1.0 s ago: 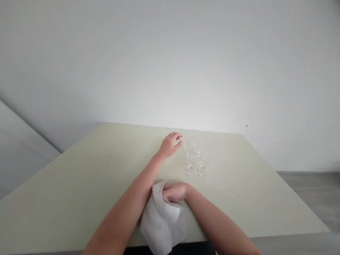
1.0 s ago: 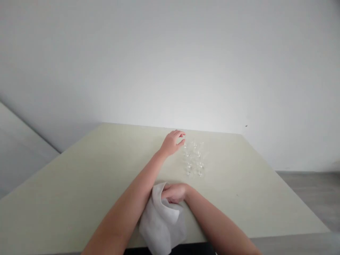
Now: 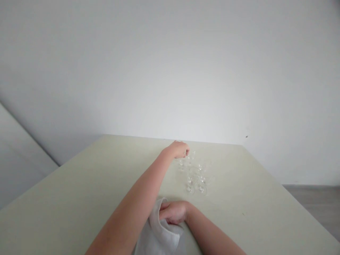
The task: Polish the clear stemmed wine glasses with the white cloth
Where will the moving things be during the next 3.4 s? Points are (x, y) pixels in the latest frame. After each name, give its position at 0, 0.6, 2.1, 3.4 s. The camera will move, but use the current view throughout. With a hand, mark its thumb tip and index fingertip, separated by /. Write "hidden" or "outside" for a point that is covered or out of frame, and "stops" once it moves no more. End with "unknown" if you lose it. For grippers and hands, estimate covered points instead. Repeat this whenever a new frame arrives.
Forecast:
white cloth: hidden (156, 233) (162, 247) (162, 251)
bunch of clear wine glasses: (185, 161) (137, 162) (128, 162) (128, 162)
bunch of clear wine glasses: (197, 181) (197, 181) (197, 182) (100, 185)
left hand: (184, 157)/(187, 157) (134, 156)/(138, 155) (198, 171)/(204, 175) (95, 182)/(100, 180)

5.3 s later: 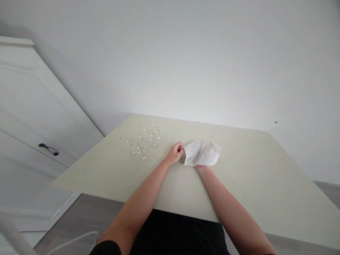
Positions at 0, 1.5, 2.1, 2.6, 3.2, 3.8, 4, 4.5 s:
white cloth: (202, 153) (192, 155) (192, 154) (192, 156) (193, 158) (195, 154) (196, 152) (192, 158)
clear stemmed wine glass: (157, 139) (157, 139) (157, 139) (157, 139) (160, 139) (190, 149) (190, 152) (189, 151)
left hand: (184, 150)/(181, 151) (184, 157)/(183, 157) (185, 157)/(185, 158) (167, 141)/(162, 139) (164, 136)/(162, 137) (184, 151)/(183, 151) (183, 153)/(182, 152) (181, 145)/(178, 151)

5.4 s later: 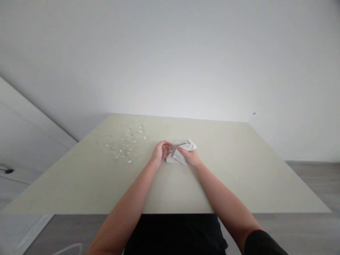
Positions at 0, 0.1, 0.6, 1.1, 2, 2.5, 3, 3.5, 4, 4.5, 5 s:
white cloth: (181, 152) (181, 152) (183, 149) (181, 157) (180, 145) (182, 146) (186, 145) (183, 153) (186, 158) (186, 158) (183, 160)
clear stemmed wine glass: (178, 147) (177, 148) (177, 148) (177, 150) (175, 144) (175, 145) (173, 142) (176, 150) (179, 153) (179, 153) (176, 153)
left hand: (168, 142)/(171, 146) (166, 140)/(170, 144) (168, 141)/(169, 148) (173, 148)/(170, 152) (165, 141)/(162, 145) (163, 142)/(160, 145) (159, 140)/(157, 144) (163, 142)/(161, 146) (168, 142)/(166, 148) (167, 141)/(165, 148) (165, 140)/(163, 146)
right hand: (178, 147)/(180, 147) (181, 144)/(182, 146) (174, 153)/(177, 147) (183, 142)/(183, 147) (189, 144)/(183, 142) (192, 141)/(185, 142) (194, 137)/(188, 137) (179, 153)/(180, 149) (177, 155)/(180, 153) (177, 155)/(181, 153) (175, 161)/(174, 151)

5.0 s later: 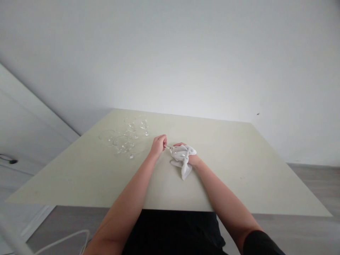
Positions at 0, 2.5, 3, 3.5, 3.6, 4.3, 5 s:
white cloth: (184, 158) hidden (179, 164) (178, 165) (182, 165) (182, 152) (180, 154)
clear stemmed wine glass: (177, 151) (176, 144) (177, 143) (176, 144) (176, 145) (163, 137) (168, 138)
left hand: (167, 137)/(164, 143) (179, 143)/(179, 141) (178, 138)/(178, 137) (177, 139)/(181, 140) (174, 137)/(180, 140) (164, 131)/(162, 129) (176, 138)/(168, 129)

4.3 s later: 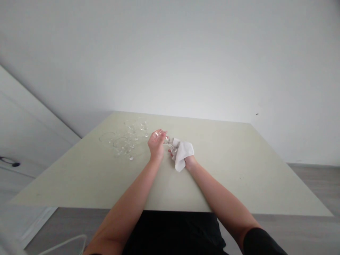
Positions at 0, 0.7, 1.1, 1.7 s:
clear stemmed wine glass: (163, 138) (168, 139) (168, 137) (173, 141)
left hand: (164, 132)/(162, 131) (176, 139)/(168, 131) (169, 134)/(165, 129) (180, 145)/(170, 132)

